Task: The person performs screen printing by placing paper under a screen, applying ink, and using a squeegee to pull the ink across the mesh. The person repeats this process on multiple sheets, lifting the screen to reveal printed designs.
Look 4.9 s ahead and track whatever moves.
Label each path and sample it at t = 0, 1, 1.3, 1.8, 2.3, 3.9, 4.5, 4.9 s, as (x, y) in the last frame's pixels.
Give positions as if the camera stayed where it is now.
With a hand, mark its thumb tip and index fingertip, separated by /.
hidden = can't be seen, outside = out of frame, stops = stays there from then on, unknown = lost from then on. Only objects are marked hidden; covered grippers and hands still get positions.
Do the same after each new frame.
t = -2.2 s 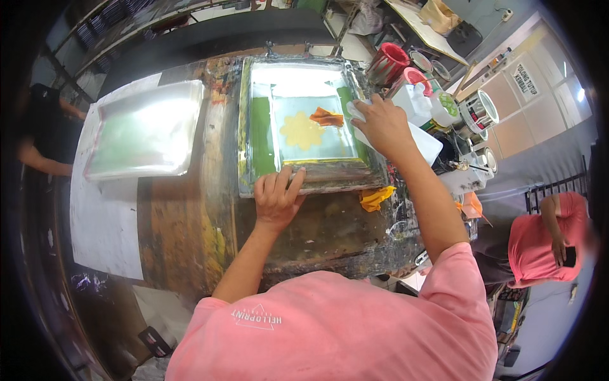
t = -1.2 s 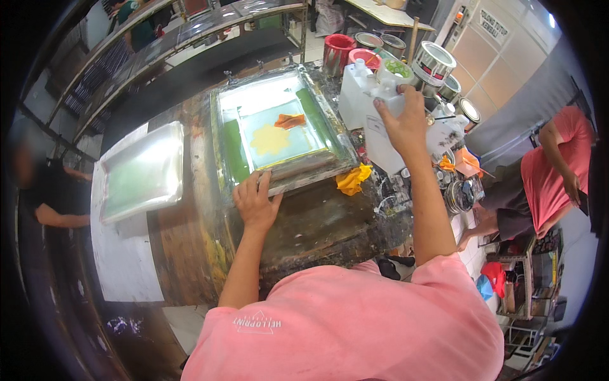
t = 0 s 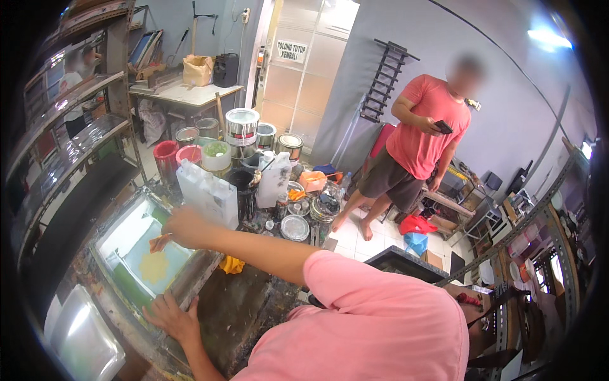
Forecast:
small orange rag: (159, 243) (160, 246) (163, 250) (183, 265) (186, 263) (151, 260) (132, 270) (144, 251)
left hand: (195, 301)/(168, 291) (202, 301)/(173, 290) (203, 298)/(176, 290) (203, 297)/(178, 289) (205, 296)/(181, 289) (207, 298)/(182, 287) stops
right hand: (172, 237)/(168, 233) (167, 241)/(167, 240) (170, 242)/(171, 242) (190, 255)/(188, 259) (192, 255)/(193, 255) (165, 262)/(164, 263) (141, 264)/(137, 266) (152, 251)/(150, 250)

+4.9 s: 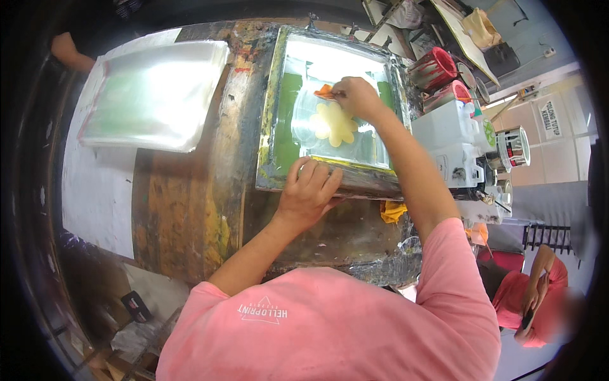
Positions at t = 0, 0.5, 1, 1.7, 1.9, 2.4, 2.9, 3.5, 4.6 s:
screen printing frame: (335, 112) (334, 111) (335, 112) (334, 109) (334, 109) (335, 111) (335, 111) (335, 114) (378, 103)
small orange rag: (325, 91) (322, 138) (361, 143) (354, 152) (366, 112) (347, 108) (346, 149) (295, 97) (376, 196)
left hand: (338, 199)/(338, 170) (338, 196)/(335, 168) (336, 196)/(332, 170) (338, 197)/(336, 168) (338, 197)/(336, 168) (337, 197)/(337, 170) (337, 192)/(332, 166) (334, 192)/(329, 164) (349, 166)/(353, 118)
right hand: (334, 100)/(331, 97) (336, 142)/(334, 141) (375, 146)/(372, 146) (367, 152)/(365, 149) (374, 117)/(374, 115) (353, 118)/(350, 115) (357, 146)/(358, 144) (308, 101)/(301, 98) (377, 205)/(373, 197)

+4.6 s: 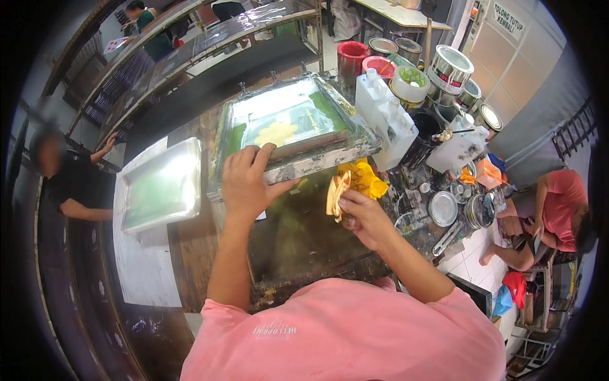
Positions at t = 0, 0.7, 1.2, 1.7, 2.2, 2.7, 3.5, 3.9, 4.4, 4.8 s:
screen printing frame: (285, 127) (284, 119) (280, 125) (280, 130) (277, 132) (280, 131) (280, 132) (281, 130) (290, 130) (298, 131)
small orange rag: (336, 195) hidden hidden hidden hidden hidden hidden hidden hidden (369, 199)
left hand: (293, 181)/(271, 147) (295, 177)/(270, 140) (298, 181)/(274, 147) (298, 186)/(277, 156) (299, 187)/(279, 158) (299, 187)/(278, 155) (299, 186)/(274, 155) (301, 184)/(275, 153) (295, 185)/(272, 151) (286, 174)/(262, 141)
right hand: (339, 201)/(335, 197) (316, 111)/(308, 107) unknown

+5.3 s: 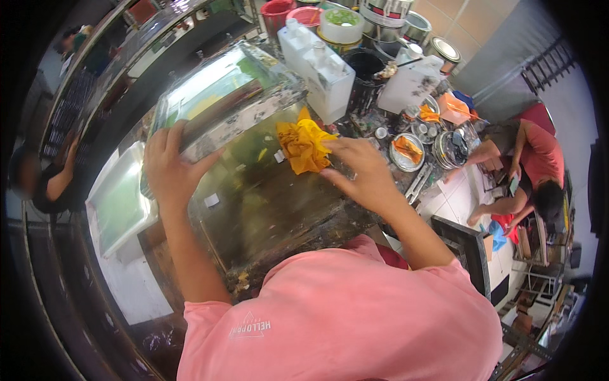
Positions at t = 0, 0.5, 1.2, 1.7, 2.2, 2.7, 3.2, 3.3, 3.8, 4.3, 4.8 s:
screen printing frame: (217, 105) (207, 103) (199, 110) (199, 111) (203, 110) (198, 111) (193, 110) (191, 113) (206, 104) (201, 107) (200, 111)
left hand: (216, 150)/(182, 122) (222, 150)/(188, 123) (238, 160)/(205, 136) (241, 162)/(207, 139) (245, 163)/(207, 141) (245, 159)/(208, 138) (243, 156)/(203, 132) (238, 156)/(198, 134) (237, 155)/(198, 131) (243, 158)/(203, 135) (244, 159)/(203, 135)
right hand: (325, 178)/(327, 144) (321, 165)/(305, 142) (284, 85)/(264, 85) (266, 109)/(243, 109) (259, 130)/(237, 129) (253, 103)/(234, 104) (291, 73)/(272, 74) (255, 81)/(239, 83) (281, 94)/(260, 91) (261, 73)/(250, 73) (274, 104)/(252, 102)

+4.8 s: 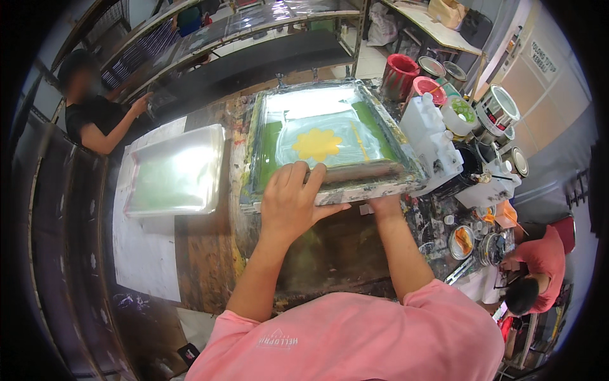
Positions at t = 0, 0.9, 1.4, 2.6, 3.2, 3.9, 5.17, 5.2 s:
screen printing frame: (322, 141) (321, 140) (325, 140) (324, 143) (325, 138) (323, 143) (340, 142) (339, 140)
left hand: (345, 205)/(317, 167) (341, 208)/(315, 170) (342, 204)/(317, 167) (343, 205)/(317, 169) (343, 202)/(317, 166) (342, 205)/(316, 168) (329, 193)/(304, 153) (328, 191)/(302, 151)
right hand: (378, 161)/(357, 149) (328, 161)/(307, 154) (339, 152)/(321, 142) (390, 168)/(369, 159) (329, 151)/(311, 141) (377, 140)/(364, 131) (427, 259)/(433, 242) (425, 259)/(433, 242)

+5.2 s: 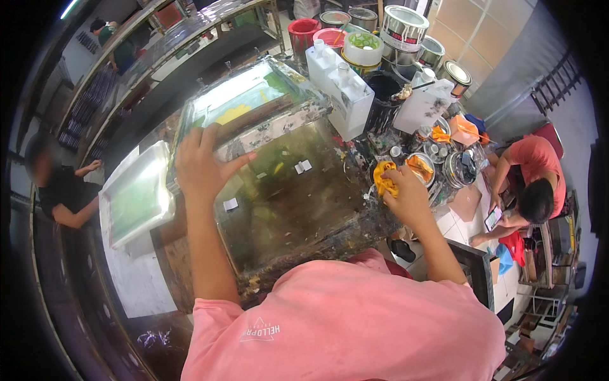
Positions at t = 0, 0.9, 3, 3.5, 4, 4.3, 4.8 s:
screen printing frame: (244, 108) (226, 108) hidden hidden (228, 63) (226, 75) (188, 93)
large yellow rag: (385, 178) (369, 199) stops
paper with red flower prints: hidden hidden outside outside outside (145, 332) (200, 202)
left hand: (250, 155)/(215, 129) (254, 127)/(216, 97) outside outside outside (185, 338)/(163, 328) (250, 230)/(247, 207)
right hand: (385, 196)/(387, 176) (231, 99)/(242, 90) unknown

